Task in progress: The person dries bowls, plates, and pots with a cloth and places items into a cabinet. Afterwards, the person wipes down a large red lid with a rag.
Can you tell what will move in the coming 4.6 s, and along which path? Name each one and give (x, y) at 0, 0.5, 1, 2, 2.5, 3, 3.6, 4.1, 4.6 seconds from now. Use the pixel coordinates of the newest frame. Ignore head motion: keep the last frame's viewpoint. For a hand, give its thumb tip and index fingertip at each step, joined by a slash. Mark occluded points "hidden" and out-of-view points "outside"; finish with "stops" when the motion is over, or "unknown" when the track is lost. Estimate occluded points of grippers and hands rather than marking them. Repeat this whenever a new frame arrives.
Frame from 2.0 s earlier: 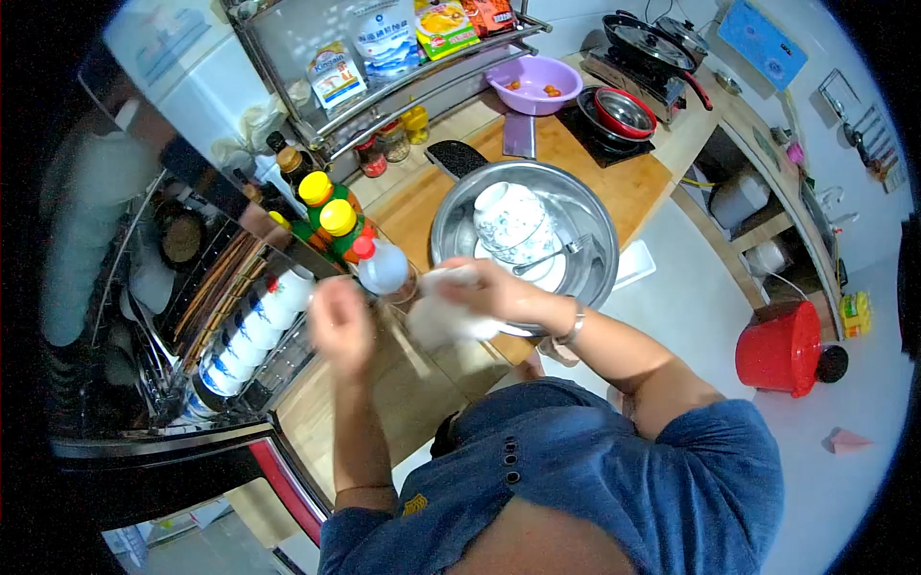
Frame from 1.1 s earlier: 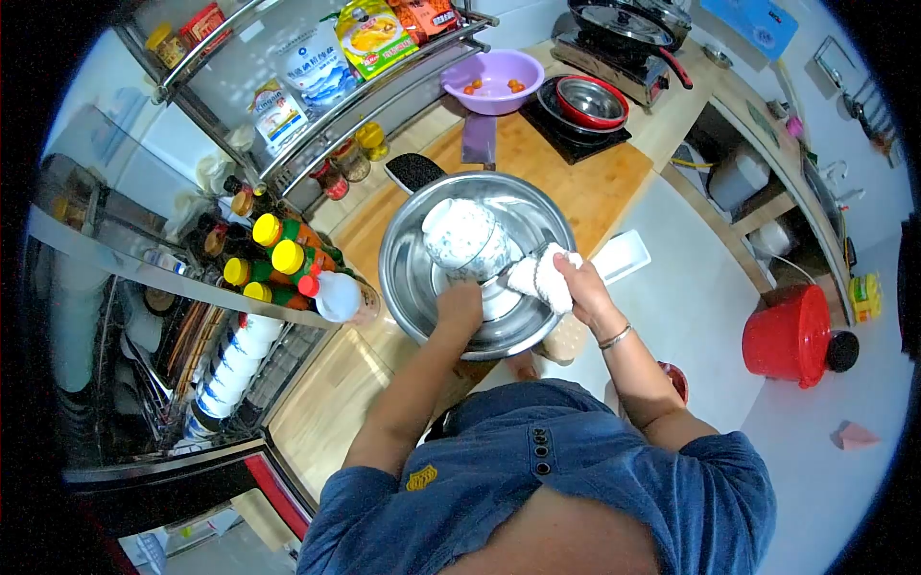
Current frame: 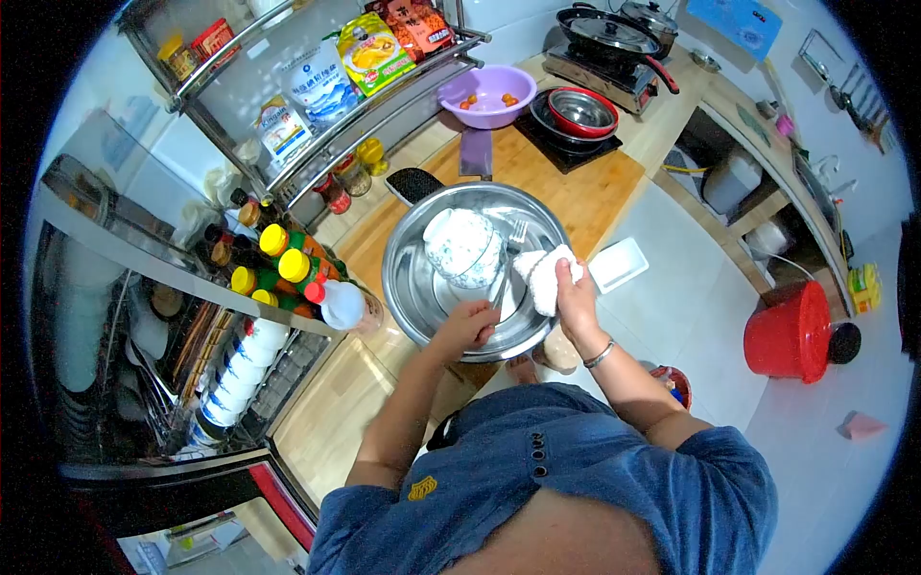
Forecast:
white cloth: (547, 276) (496, 279) (393, 368) (313, 428) (213, 367) (176, 312) hidden hidden (214, 369)
metal fork: (508, 262) (480, 337) (403, 368) (267, 414) (138, 389) (126, 337) (125, 312) hidden hidden
left hand: (500, 313)/(494, 324) (472, 373)/(471, 382) (401, 397)/(406, 398) (234, 405)/(241, 403) (144, 383)/(145, 374) (131, 323)/(137, 319) (130, 300)/(129, 295) (154, 255)/(152, 265) (153, 277)/(149, 281)
right hand: (559, 261)/(558, 257) (496, 257)/(500, 246) (378, 351)/(378, 340) (296, 427)/(294, 411) (200, 358)/(185, 295) (171, 313)/(154, 271) (159, 308)/(172, 292) (162, 287)/(165, 262) (204, 352)/(202, 337)

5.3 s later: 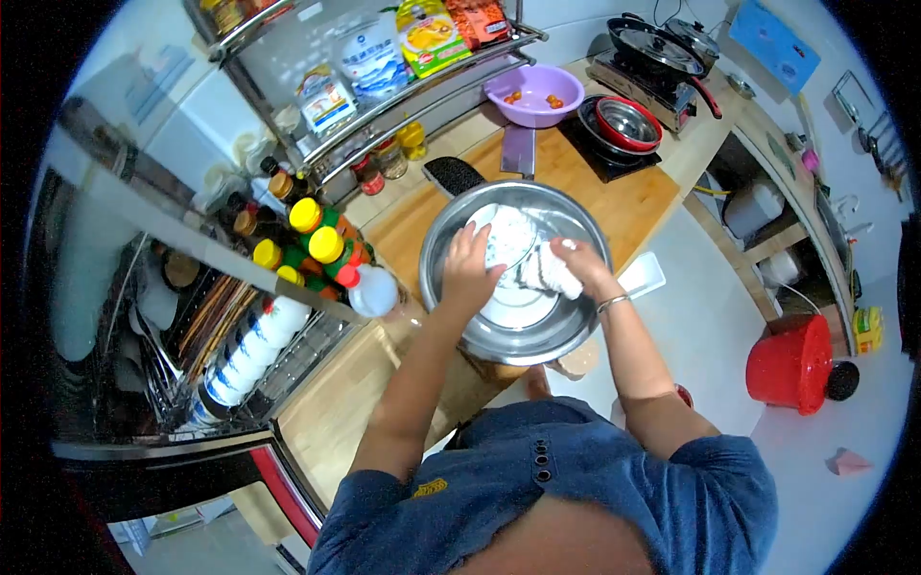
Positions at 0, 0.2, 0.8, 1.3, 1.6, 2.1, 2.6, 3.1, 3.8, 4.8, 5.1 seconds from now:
white cloth: (555, 270) (549, 269) (547, 251) (537, 238) (499, 323) (555, 273) (611, 207) (574, 300) (620, 209) (663, 231) (619, 216)
small floral enamel bowl: (501, 234) (503, 233) (477, 238) (461, 253) (504, 282) (531, 310) (566, 274) (577, 284) (604, 273) (626, 208) (588, 190)
left hand: (502, 265)/(489, 228) (511, 272)/(501, 218) (492, 271)/(471, 218) (455, 283)/(420, 260) (484, 319)/(465, 285) (500, 322)/(486, 287) (580, 301)/(532, 274) (572, 290)/(549, 277) (595, 309)/(606, 285) (636, 223)/(610, 214) (617, 212)/(596, 218)
right hand: (552, 246)/(549, 246) (542, 244)/(538, 244) (558, 236)/(547, 239) (540, 227)/(540, 219) (491, 329)/(480, 312) (553, 283)/(546, 266) (606, 221)/(613, 193) (580, 311)/(571, 296) (645, 224)/(626, 216) (651, 210)/(643, 208) (612, 197)/(608, 195)

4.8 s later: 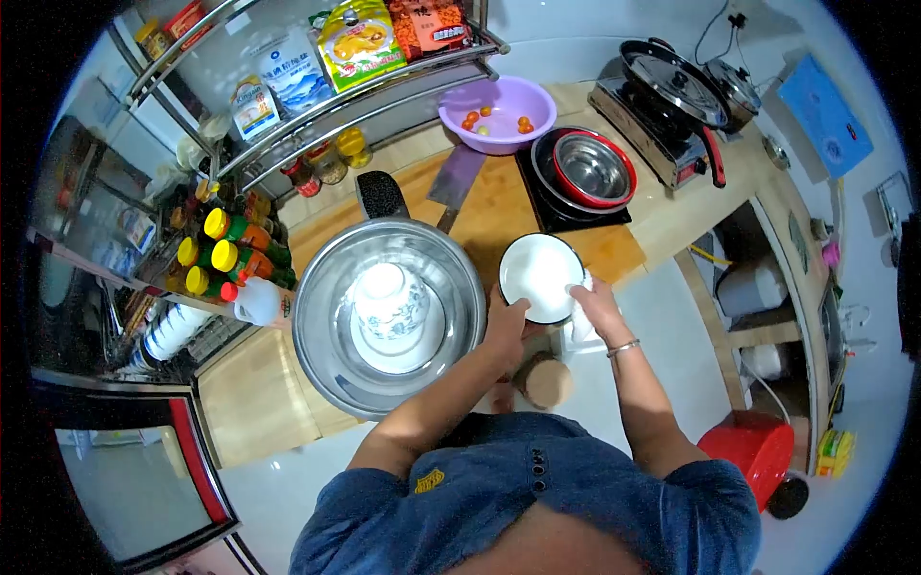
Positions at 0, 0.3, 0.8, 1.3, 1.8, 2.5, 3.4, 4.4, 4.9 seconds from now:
white cloth: (581, 316) (540, 281) (548, 266) (390, 283) (393, 260) (465, 337) (443, 428) (467, 444) hidden
small floral enamel bowl: (541, 277) (509, 243) (504, 233) stops
large floral enamel bowl: (390, 302) (390, 302) (390, 302) (378, 316) (369, 285) (401, 312) (387, 385) (491, 464) (581, 449)
left hand: (532, 305)/(514, 282) (520, 282)/(500, 280) (475, 333)/(478, 318) (372, 326)/(385, 340) (367, 289)/(371, 276) (394, 363)/(395, 339) (345, 391)/(349, 355) (459, 450)/(460, 418) (550, 429)/(558, 421)
right hand: (571, 288)/(568, 281) (535, 257)/(537, 253) (548, 246)/(549, 248) (396, 311)/(391, 285) (395, 277)/(398, 245) (443, 284)/(414, 300) (424, 391)/(425, 366) (456, 450)/(464, 433) (620, 429)/(620, 424)

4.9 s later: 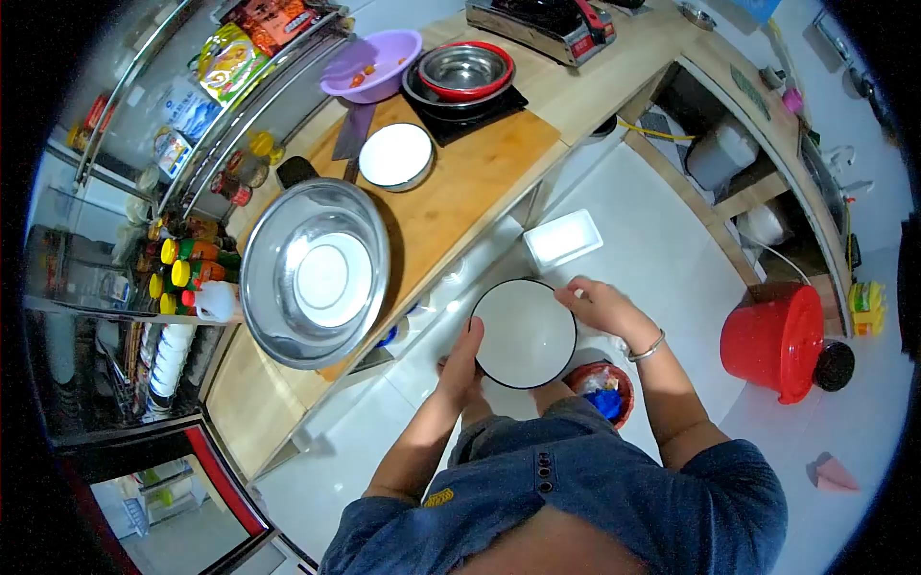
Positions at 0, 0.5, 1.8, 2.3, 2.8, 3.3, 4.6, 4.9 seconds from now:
white cloth: hidden hidden hidden hidden (481, 214) (454, 197) (507, 301) (512, 302)
large floral enamel bowl: (522, 333) (538, 315) hidden hidden hidden hidden hidden hidden
left hand: (476, 318)/(494, 313) (518, 320)/(508, 321) (411, 244)/(416, 245) (412, 241)/(417, 242) (499, 288)/(494, 274) (453, 247)/(444, 234) (395, 246)/(400, 247) (395, 238)/(398, 239)
right hand: (559, 297)/(567, 296) (569, 304)/(570, 303) (489, 288)/(492, 290) (483, 281)/(483, 281) (472, 201)/(472, 200) (443, 158)/(442, 145) (484, 278)/(482, 275) (488, 291)/(487, 289)

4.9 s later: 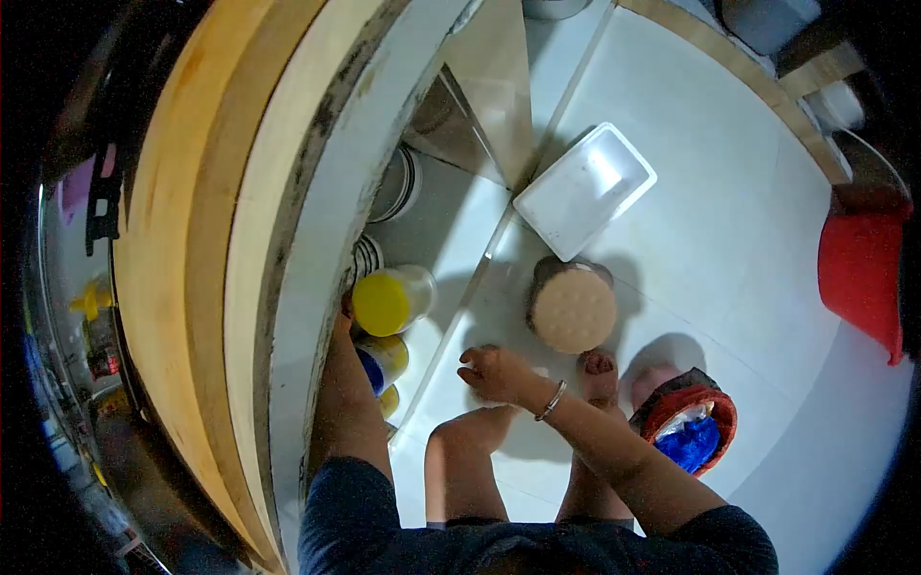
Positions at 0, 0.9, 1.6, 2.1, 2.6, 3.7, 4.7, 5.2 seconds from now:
white cloth: (504, 427) outside outside (208, 568) (165, 534) hidden hidden hidden
white plate with red flowers: (166, 519) (166, 519) (165, 532) (170, 517) (147, 520) hidden hidden hidden
left hand: (323, 283)/(328, 281) (433, 495)/(419, 477) (194, 554)/(194, 555) (210, 536)/(215, 543) (149, 553)/(149, 543) unknown
right hand: (463, 374)/(465, 359) (428, 558)/(454, 548) (156, 558)/(166, 538) (171, 551)/(174, 513) (140, 527)/(158, 503) unknown

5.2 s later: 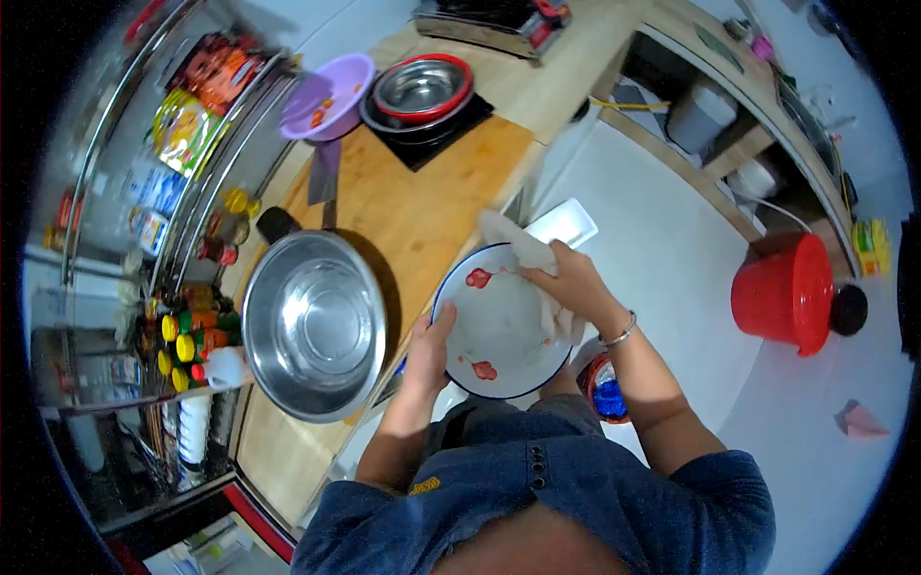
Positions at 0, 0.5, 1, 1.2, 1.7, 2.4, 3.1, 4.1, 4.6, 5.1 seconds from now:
white cloth: (535, 266) (598, 340) (538, 306) (534, 303) (542, 312) (534, 316) (484, 328) (633, 363) (787, 320) (837, 282)
white plate with red flowers: (502, 321) (598, 299) (536, 261) (485, 233) (446, 214) (461, 204) hidden hidden hidden hidden
large steel basin: (315, 325) (315, 325) (315, 325) (315, 325) (315, 325) (315, 325) (315, 325) (517, 228) (733, 217) (797, 206)
left hand: (449, 303)/(470, 301) (560, 313)/(558, 306) (515, 284)/(517, 287) (473, 253)/(483, 254) (441, 231)/(447, 230) (465, 233)/(470, 232) (381, 345)/(372, 330) (377, 265)/(396, 265) (668, 170)/(666, 192) (760, 150)/(756, 163)
right hand: (527, 276)/(541, 253) (607, 324)/(607, 325) (543, 295)/(549, 295) (534, 295)/(535, 294) (540, 309)/(540, 308) (531, 313)/(532, 313) (461, 309)/(458, 303) (637, 301)/(627, 276) (798, 283)/(796, 275) (843, 259)/(842, 256)

